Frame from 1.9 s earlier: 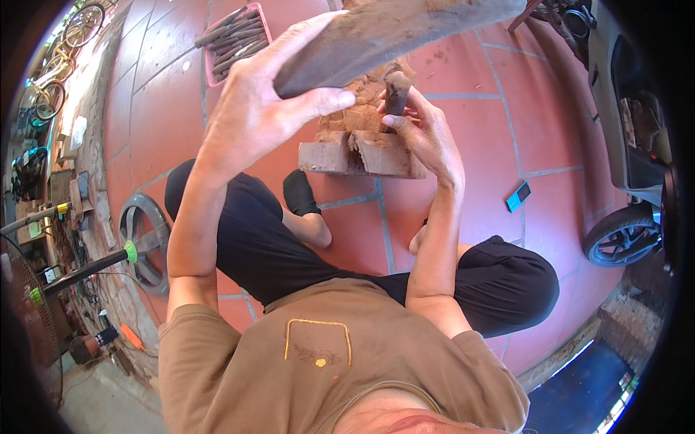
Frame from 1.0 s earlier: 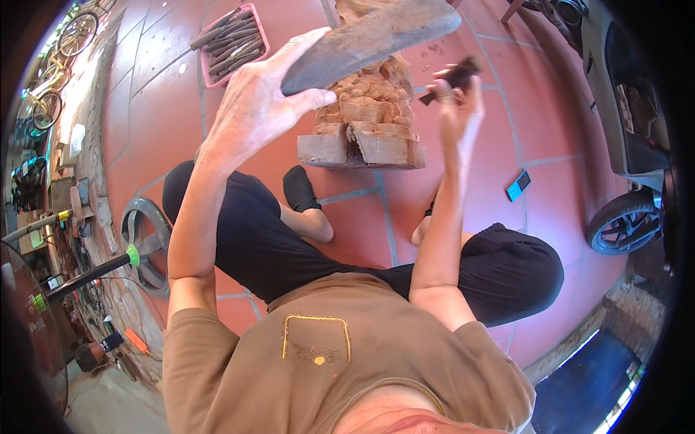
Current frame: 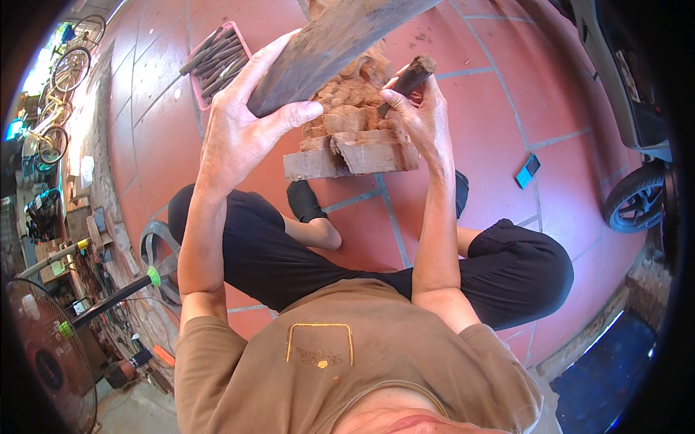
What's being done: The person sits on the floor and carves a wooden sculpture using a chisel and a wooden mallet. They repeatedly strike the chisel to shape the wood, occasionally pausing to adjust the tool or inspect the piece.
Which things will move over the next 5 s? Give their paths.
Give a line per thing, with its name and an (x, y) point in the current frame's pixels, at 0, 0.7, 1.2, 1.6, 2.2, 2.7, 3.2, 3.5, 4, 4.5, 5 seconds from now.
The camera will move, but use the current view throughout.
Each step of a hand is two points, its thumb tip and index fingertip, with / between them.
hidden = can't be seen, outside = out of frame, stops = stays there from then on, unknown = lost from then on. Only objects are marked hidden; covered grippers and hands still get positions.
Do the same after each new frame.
long flat wooden mallet: (315, 52) (330, 51) (284, 56) (181, 122) (189, 143) (204, 150) (203, 148) (206, 146) (209, 146) (204, 147) (203, 147)
dark-handled chisel: (406, 85) (395, 83) (439, 82) (328, 52) (285, 105) (293, 101) (300, 89) (294, 93) (297, 93) (289, 99) (292, 99)
left hand: (319, 107)/(295, 37) (338, 108)/(317, 17) (283, 104)/(257, 45) (189, 88)/(187, 54) (204, 143)/(201, 127) (221, 153)/(216, 147) (221, 153)/(217, 145) (224, 152)/(218, 144) (228, 151)/(221, 141) (222, 152)/(216, 140) (221, 152)/(211, 134)
right hand: (382, 91)/(396, 81) (372, 94)/(384, 79) (420, 78)/(430, 71) (313, 67)/(314, 43) (288, 119)/(280, 96) (291, 121)/(286, 95) (304, 109)/(286, 88) (291, 116)/(288, 85) (293, 111)/(288, 78) (291, 115)/(280, 87) (292, 116)/(282, 89)

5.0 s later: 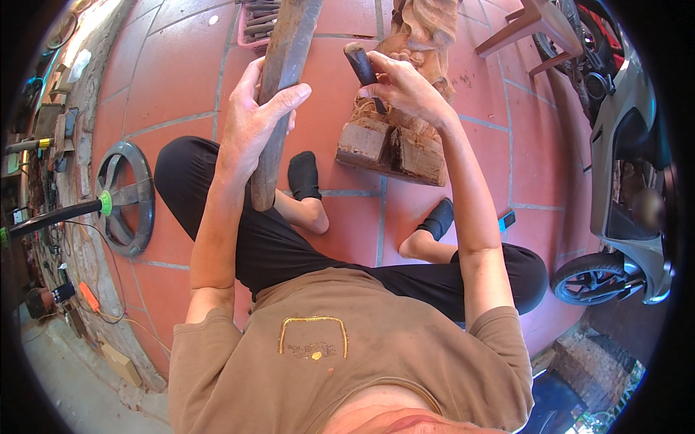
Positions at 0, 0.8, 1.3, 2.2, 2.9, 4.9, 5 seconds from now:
long flat wooden mallet: (281, 72) (270, 64) (287, 68) (291, 75) (255, 72) (321, 101) (318, 102)
dark-handled chisel: (366, 77) (365, 77) (365, 77) (359, 72) (347, 74) (384, 73) (382, 75)
left hand: (306, 86)/(292, 64) (307, 84)/(280, 51) (320, 98)/(290, 45) (318, 98)/(292, 54) (287, 79)/(263, 58) (342, 108)/(320, 64) (340, 106)/(318, 59)
right hand: (359, 91)/(360, 63) (361, 92)/(360, 66) (363, 93)/(361, 67) (355, 86)/(361, 58) (350, 91)/(352, 66) (380, 87)/(373, 67) (380, 87)/(372, 67)

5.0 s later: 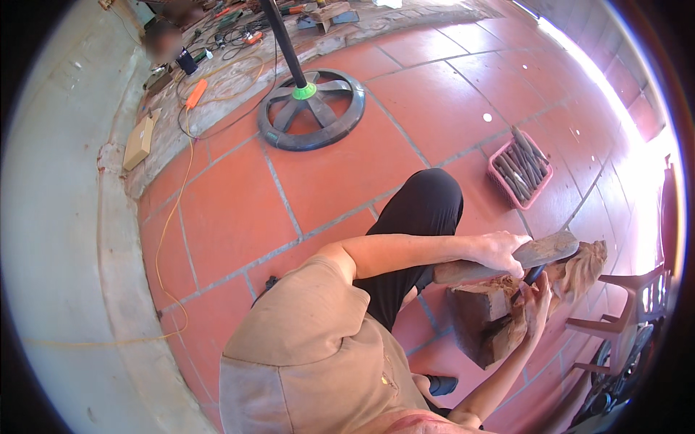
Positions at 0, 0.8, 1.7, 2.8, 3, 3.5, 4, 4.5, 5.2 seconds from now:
long flat wooden mallet: (508, 258) (513, 251) (525, 242) (507, 238) (513, 238) (517, 257) (519, 281) (524, 284) (526, 287)
dark-handled chisel: (530, 279) (535, 274) (559, 287) (548, 287) (533, 271) (535, 268) (537, 286) (540, 292) (542, 296)
left hand: (517, 275)/(530, 240) (521, 266)/(531, 233) (537, 253)/(537, 222) (520, 254)/(524, 232) (523, 257)/(528, 229) (521, 274)/(538, 236) unknown
right hand: (523, 283)/(531, 269) (527, 280)/(537, 263) (551, 287)/(562, 275) (539, 287)/(547, 274) (523, 277)/(534, 264) (538, 263)/(533, 254) (545, 278)/(536, 273) (547, 281)/(540, 277) (545, 279)/(542, 280)

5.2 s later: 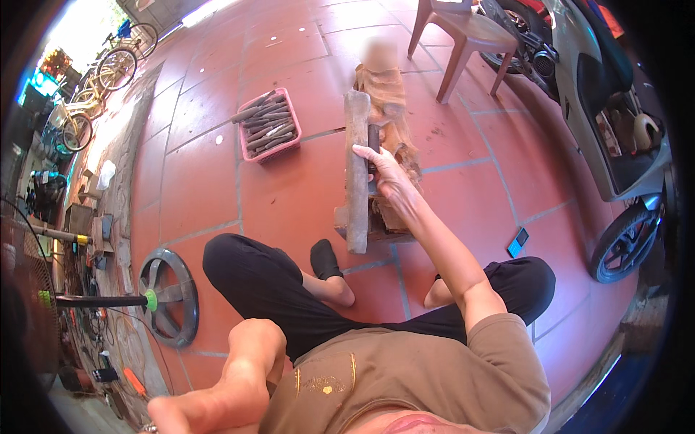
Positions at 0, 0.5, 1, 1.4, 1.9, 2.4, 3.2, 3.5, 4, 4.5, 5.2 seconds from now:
long flat wooden mallet: (357, 171) (354, 171) (360, 171) (356, 150) (293, 164) (291, 150) (315, 155) (326, 157) (295, 135) (319, 132) (337, 138)
dark-handled chisel: (374, 152) (371, 152) (376, 151) (377, 142) (404, 123) (411, 135) (394, 161) (388, 165) (379, 169) (380, 170) (386, 175)
right hand: (353, 147)/(358, 149) (350, 149)/(354, 148) (355, 149)/(359, 146) (352, 139)/(360, 133) (397, 112)/(388, 102) (407, 138)/(397, 124) (389, 171)/(381, 159) (384, 178)/(376, 165) (379, 184)/(376, 174) (379, 183)/(374, 172) (379, 188)/(378, 179)

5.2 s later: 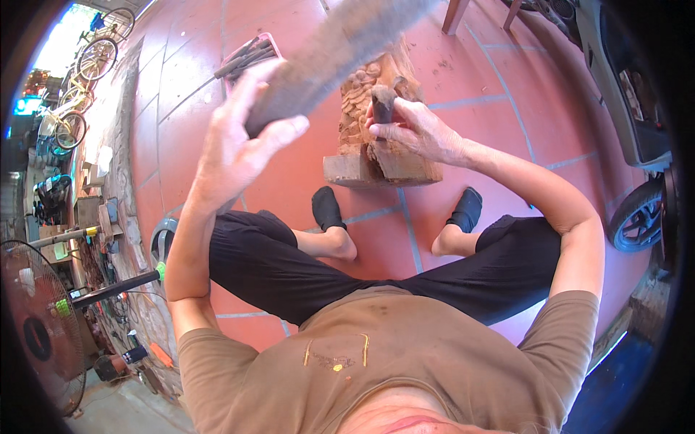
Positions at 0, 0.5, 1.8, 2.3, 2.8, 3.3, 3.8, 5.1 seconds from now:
long flat wooden mallet: (304, 78) (283, 83) (318, 101) (313, 99) (270, 97) (243, 97) (249, 99) (316, 87)
dark-handled chisel: (382, 114) (379, 109) (370, 113) (369, 110) (408, 86) (358, 108) (357, 107) (393, 107)
left hand: (299, 120)/(287, 67) (300, 111)/(283, 56) (309, 133)/(303, 78) (310, 135)/(301, 83) (280, 122)/(268, 74) (273, 114)/(256, 63) (279, 119)/(263, 66) (326, 123)/(315, 57)
right hand: (375, 130)/(373, 119) (370, 127)/(371, 117) (361, 125)/(371, 114) (362, 125)/(364, 113) (397, 87)/(393, 85) (352, 124)/(365, 113) (351, 125)/(360, 110) (384, 119)/(381, 112)

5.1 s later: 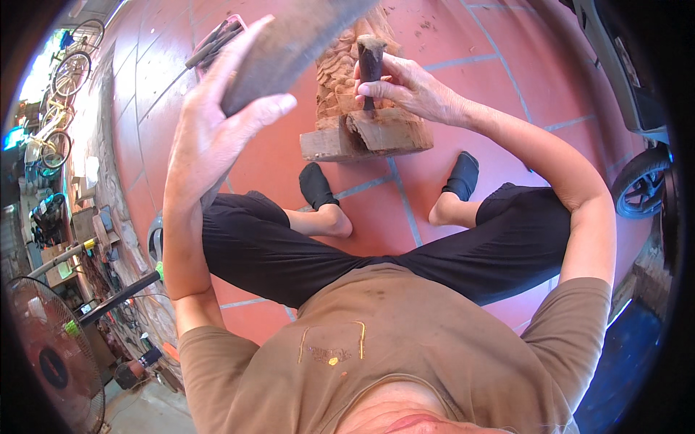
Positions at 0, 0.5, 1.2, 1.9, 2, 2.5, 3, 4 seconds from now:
long flat wooden mallet: (274, 63) (303, 59) (346, 65) (306, 45) (300, 42) (342, 52) (315, 48) (220, 62)
dark-handled chisel: (370, 74) (407, 65) (402, 77) (414, 73) (413, 72) (384, 78) (400, 64) (371, 75)
left hand: (289, 101)/(269, 31) (300, 102)/(285, 37) (331, 104)/(332, 36) (308, 81)/(291, 24) (301, 80)/(282, 24) (327, 93)/(318, 26) (314, 93)/(297, 35) (242, 87)/(195, 25)
right hand: (361, 88)/(358, 80) (398, 74)/(388, 67) (398, 86)/(385, 77) (409, 81)/(397, 72) (406, 84)/(395, 74) (380, 93)/(386, 82) (387, 71)/(389, 67) (363, 96)/(359, 82)

